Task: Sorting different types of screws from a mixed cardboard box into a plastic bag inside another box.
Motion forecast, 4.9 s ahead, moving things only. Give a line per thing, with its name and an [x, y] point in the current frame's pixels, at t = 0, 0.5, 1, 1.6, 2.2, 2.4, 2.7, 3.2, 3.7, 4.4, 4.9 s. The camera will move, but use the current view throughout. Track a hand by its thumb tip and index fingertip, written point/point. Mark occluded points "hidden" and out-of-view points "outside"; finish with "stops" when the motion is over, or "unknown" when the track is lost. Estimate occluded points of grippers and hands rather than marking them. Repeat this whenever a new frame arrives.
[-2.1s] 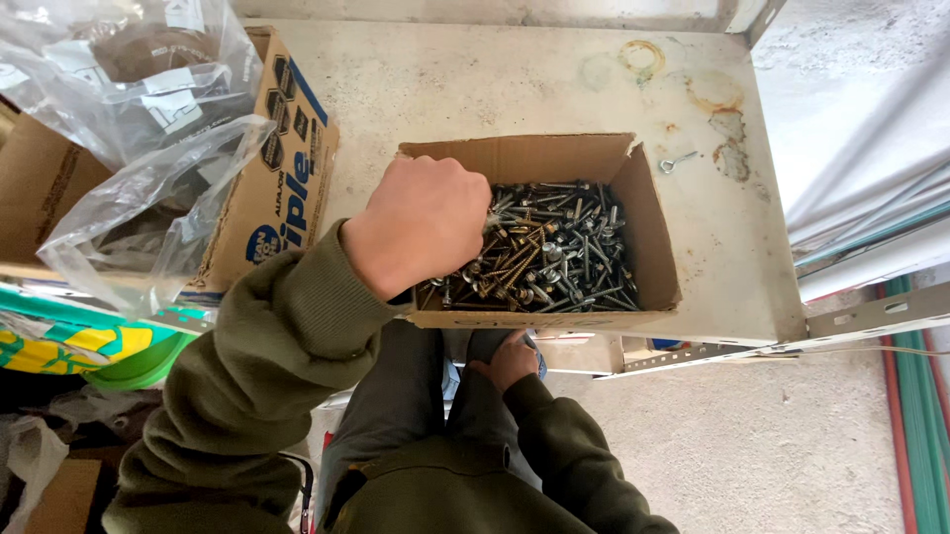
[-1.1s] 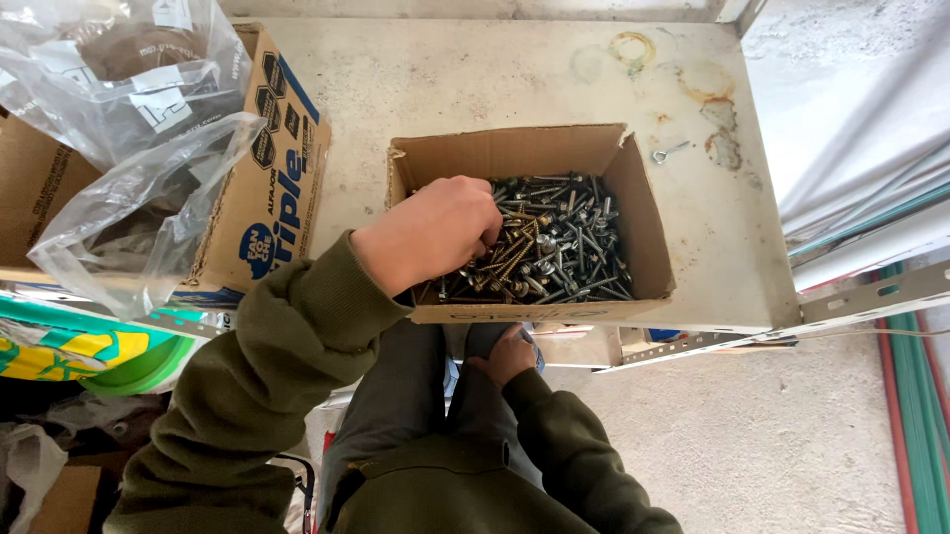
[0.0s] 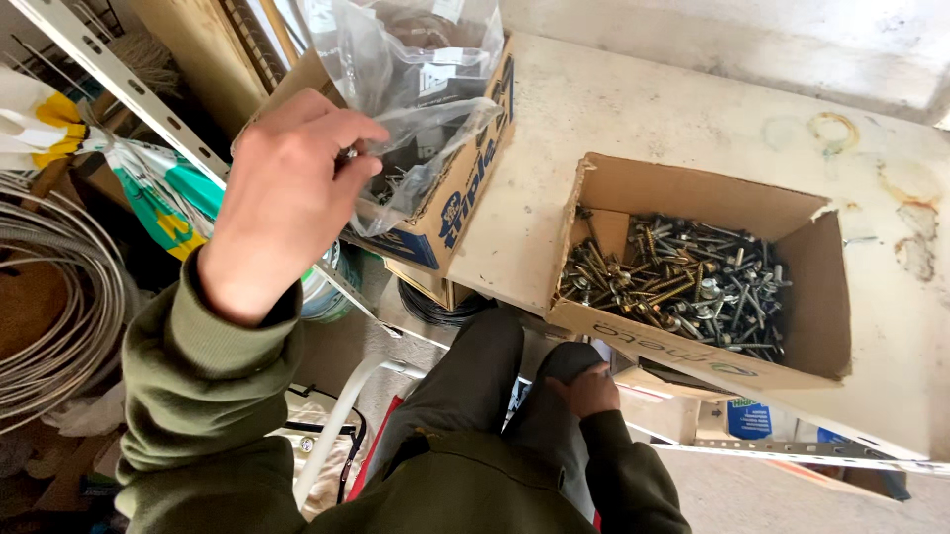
small bunch of screws: [349, 154] [358, 132] hidden hidden hidden hidden hidden hidden hidden hidden hidden
few silver hex-head screws: hidden hidden hidden hidden [718, 304] [714, 269] [688, 279] [697, 280] [704, 240] [709, 216] [743, 207]
left hand: [380, 157]/[384, 137] [378, 150]/[393, 104] [380, 156]/[400, 137] [684, 309]/[689, 314] [698, 292]/[710, 293] [698, 278]/[710, 269] [674, 281]/[690, 271] [679, 275]/[688, 271] [709, 259]/[723, 207] [735, 221]/[751, 216] [782, 230]/[741, 242]
right hand: [546, 379]/[608, 359] [544, 381]/[609, 363] [535, 381]/[586, 375] [541, 377]/[585, 374] [536, 381]/[582, 381] [540, 377]/[586, 375] [540, 377]/[583, 381] [539, 377]/[586, 376] [538, 378]/[588, 372] [539, 376]/[592, 372] [539, 375]/[585, 377]

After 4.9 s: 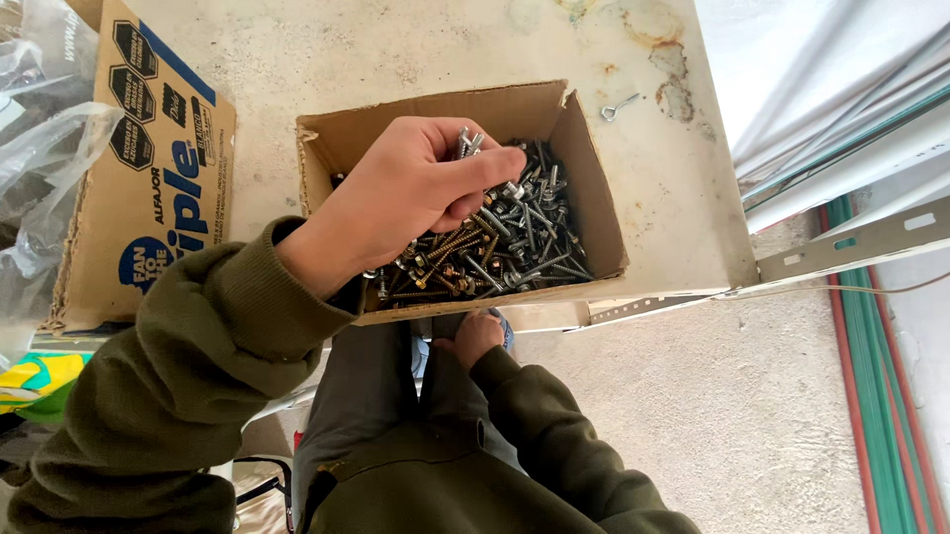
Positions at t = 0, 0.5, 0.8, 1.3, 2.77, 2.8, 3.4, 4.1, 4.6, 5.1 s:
few silver hex-head screws: [471, 148] [461, 163] [467, 209] [404, 233] outside outside outside outside outside outside
left hand: [519, 160]/[486, 189] [518, 169]/[502, 194] [491, 228]/[478, 221] [434, 220]/[406, 231] outside outside outside outside outside outside
right hand: [433, 342]/[477, 321] [433, 343]/[477, 321] [432, 344]/[479, 314] [433, 346]/[484, 304] stops

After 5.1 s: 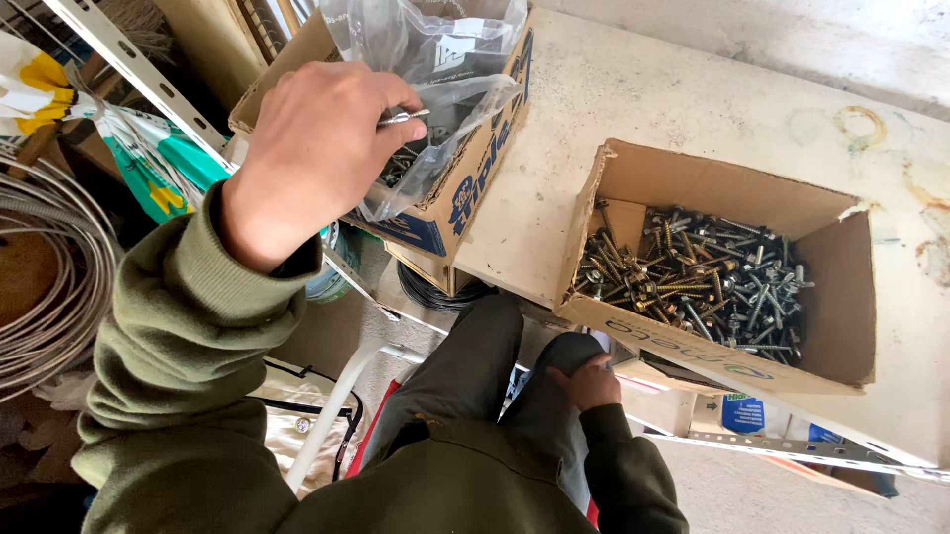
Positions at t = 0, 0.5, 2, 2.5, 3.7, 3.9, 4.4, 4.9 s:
handful of silver screws with washers: hidden hidden hidden hidden [803, 178] [763, 145] [741, 128] [739, 152]
left hand: [421, 124]/[411, 105] [425, 130]/[416, 101] [744, 291]/[795, 295] [739, 288]/[774, 295] [806, 174]/[801, 179] [770, 120]/[794, 124] [801, 157]/[746, 159] [773, 176]/[747, 168]

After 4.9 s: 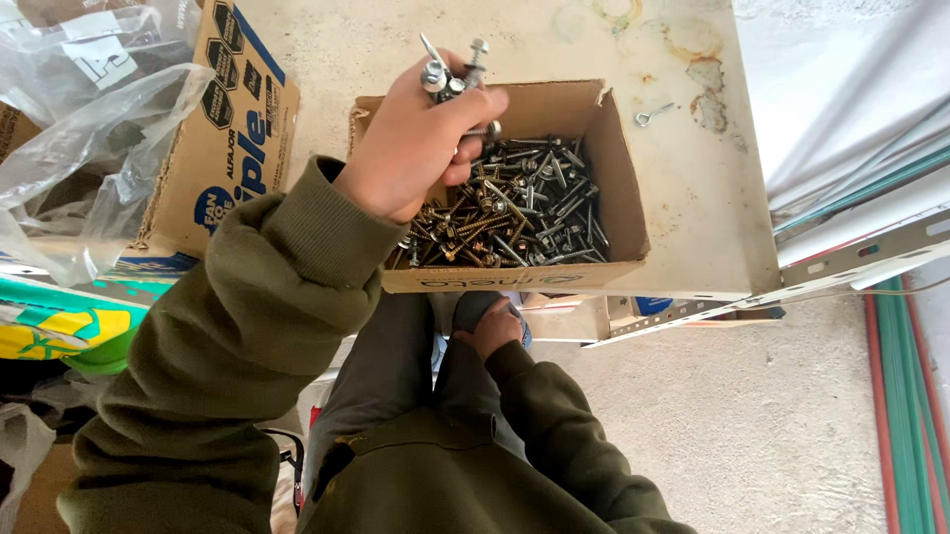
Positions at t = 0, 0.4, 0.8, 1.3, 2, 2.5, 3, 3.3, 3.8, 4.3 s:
handful of silver screws with washers: [457, 85] [445, 87] [435, 95] [290, 137] [66, 137] [68, 160] [62, 158] [65, 162] [81, 153] [84, 156]
left hand: [499, 98]/[471, 99] [491, 82]/[482, 93] [470, 115]/[462, 120] [334, 151]/[329, 149] [86, 143]/[56, 133] [101, 161]/[40, 171] [84, 196]/[29, 171] [85, 171]/[28, 174] [76, 175]/[62, 159] [71, 177]/[50, 158]

